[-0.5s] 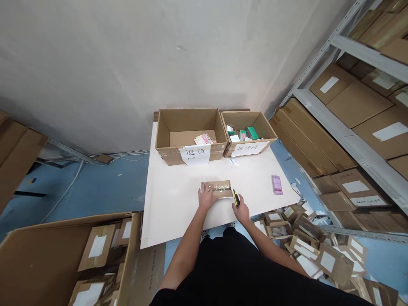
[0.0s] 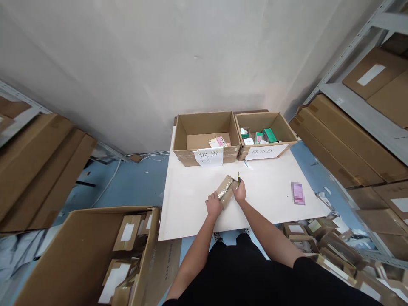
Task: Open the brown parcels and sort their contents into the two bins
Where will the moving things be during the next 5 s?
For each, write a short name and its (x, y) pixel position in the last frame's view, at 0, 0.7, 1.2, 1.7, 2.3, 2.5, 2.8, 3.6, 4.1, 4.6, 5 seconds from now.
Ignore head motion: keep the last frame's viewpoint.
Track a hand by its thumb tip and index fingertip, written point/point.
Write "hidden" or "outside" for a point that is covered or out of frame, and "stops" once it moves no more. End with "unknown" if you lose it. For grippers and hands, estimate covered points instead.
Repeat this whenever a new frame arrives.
yellow and black utility knife: (239, 182) (243, 184) (244, 191) (240, 194) (244, 197) (249, 199) (253, 205) (260, 190) stops
left hand: (219, 201)/(217, 191) (220, 201)/(221, 189) (226, 201)/(226, 192) (227, 200)/(225, 192) (226, 201)/(224, 193) (226, 199)/(224, 191) (219, 192)/(220, 182) (221, 192)/(217, 185) (215, 198)/(217, 203) (212, 199)/(208, 189) (222, 204)/(223, 200)
right hand: (233, 187)/(239, 179) (234, 191)/(242, 186) (246, 195)/(245, 188) (243, 202)/(239, 194) (246, 203)/(243, 196) (249, 204)/(250, 200) (251, 201)/(253, 202) (237, 211)/(231, 196) (224, 199)/(231, 185) (240, 198)/(245, 185) (232, 199)/(226, 195)

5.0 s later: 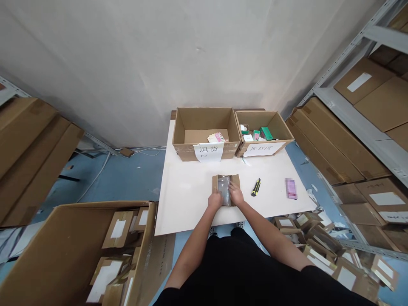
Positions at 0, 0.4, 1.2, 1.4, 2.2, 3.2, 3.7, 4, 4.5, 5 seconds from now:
small taped brown parcel: (225, 189) (225, 190) (225, 190) (213, 190) (194, 191) stops
clear plastic wrapping: (224, 190) (223, 192) (223, 192) (227, 183) (228, 188) (240, 182) (234, 194) stops
blue cartoon-printed product box: hidden hidden hidden (229, 191) hidden (216, 197) (229, 179) (249, 164) (276, 155) (284, 148)
left hand: (221, 199)/(221, 195) (218, 202)/(219, 197) (215, 202)/(218, 200) (202, 202)/(205, 197) (211, 205)/(214, 199) (216, 204)/(212, 200) (227, 183)/(221, 179) (245, 172)/(238, 163) (271, 162)/(262, 148) (290, 154)/(277, 141)
right hand: (230, 194)/(224, 190) (221, 198)/(220, 182) (224, 189)/(220, 185) (227, 179)/(226, 176) (229, 204)/(225, 196) (252, 193)/(260, 186) (242, 182)/(240, 175) (258, 166)/(254, 160) (290, 159)/(279, 147) (291, 155)/(287, 141)

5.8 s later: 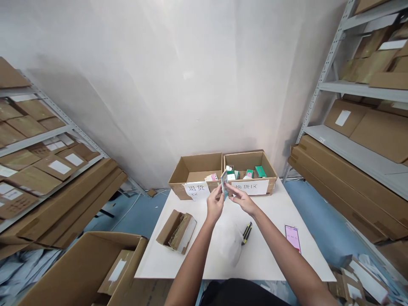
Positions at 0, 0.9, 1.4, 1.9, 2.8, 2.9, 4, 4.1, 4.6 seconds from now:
small taped brown parcel: (177, 231) (177, 231) (177, 231) (177, 231) (177, 231) (179, 229) (193, 234) (193, 233) (194, 237)
clear plastic wrapping: (228, 241) (228, 241) (228, 241) (228, 241) (220, 232) (210, 230) (202, 251) (197, 247) (197, 245)
blue cartoon-printed product box: (224, 184) (193, 170) hidden hidden hidden hidden hidden hidden hidden
left hand: (224, 192)/(223, 183) (185, 171)/(183, 166) (201, 205)/(204, 201) (215, 247)/(218, 237) (190, 234)/(193, 225) (176, 234)/(178, 225) (185, 256)/(184, 255) (184, 257)/(184, 255) (184, 264)/(184, 262)
right hand: (230, 197)/(226, 185) (201, 170)/(205, 165) (220, 206)/(222, 203) (236, 258)/(235, 250) (219, 231)/(227, 223) (212, 229)/(218, 221) (198, 243)/(198, 240) (196, 240)/(196, 239) (190, 250)/(188, 241)

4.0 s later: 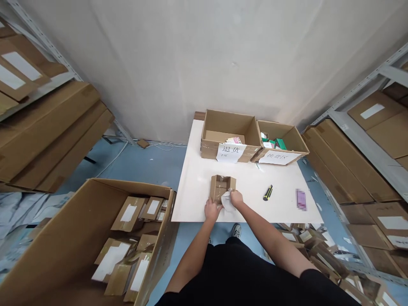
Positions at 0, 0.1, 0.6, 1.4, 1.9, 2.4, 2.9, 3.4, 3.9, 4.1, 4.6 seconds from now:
small taped brown parcel: (222, 189) (223, 188) (225, 191) (225, 196) (252, 189) (346, 215) outside outside hidden hidden hidden
clear plastic wrapping: (228, 201) (223, 199) (221, 197) (225, 200) (249, 195) (326, 215) (394, 283) hidden hidden hidden hidden
left hand: (220, 206)/(216, 204) (219, 206)/(216, 204) (220, 211)/(218, 210) (224, 216)/(223, 201) (250, 196)/(251, 196) (341, 230)/(338, 224) (390, 274)/(393, 279) outside (367, 241)/(372, 239) (335, 213)/(338, 209) (242, 197)/(241, 188)
right hand: (233, 196)/(231, 194) (231, 194)/(229, 193) (224, 201)/(220, 194) (233, 212)/(229, 210) (261, 210)/(257, 205) (346, 240)/(339, 234) outside/(404, 301) outside (401, 263)/(399, 254) (362, 223)/(362, 214) (257, 193)/(253, 182)

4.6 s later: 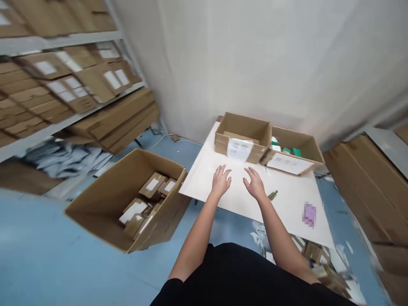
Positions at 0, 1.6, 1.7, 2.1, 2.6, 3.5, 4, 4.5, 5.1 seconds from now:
brown parcel with white label: hidden (153, 224) (155, 224) (163, 225) (157, 214) (193, 174) (235, 185) (237, 178) (236, 179)
left hand: (230, 177)/(232, 171) (143, 229)/(139, 230) (145, 230)/(140, 231) (152, 231)/(146, 231) (139, 225)/(138, 223) (175, 172)/(178, 169) (234, 187)/(233, 179) (232, 179)/(234, 173) (231, 181)/(236, 168)
right hand: (245, 178)/(243, 169) (153, 211)/(150, 207) (155, 212)/(151, 208) unknown

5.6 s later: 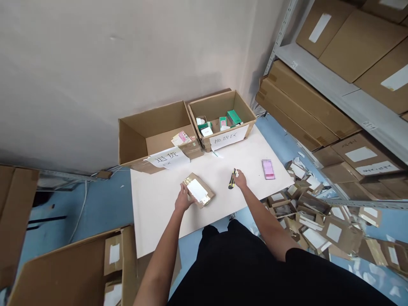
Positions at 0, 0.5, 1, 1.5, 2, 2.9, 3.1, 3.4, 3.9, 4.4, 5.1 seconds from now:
yellow and black utility knife: (233, 178) (215, 180) (196, 181) (210, 187) (221, 194) (227, 189) (225, 189) (227, 193) (219, 180) (210, 179) (195, 191)
brown parcel with white label: (198, 190) (199, 189) (200, 189) (201, 187) (203, 186) (204, 187) (204, 187) (203, 185) (204, 189) (194, 191) (175, 193)
left hand: (195, 199)/(186, 184) (199, 199)/(188, 185) (203, 196)/(190, 183) (203, 196)/(192, 183) (203, 196)/(194, 180) (211, 191)/(200, 183) (210, 191)/(200, 183) (210, 191)/(200, 182) (197, 197)/(189, 189) (198, 200)/(193, 191) (175, 206)/(172, 201)

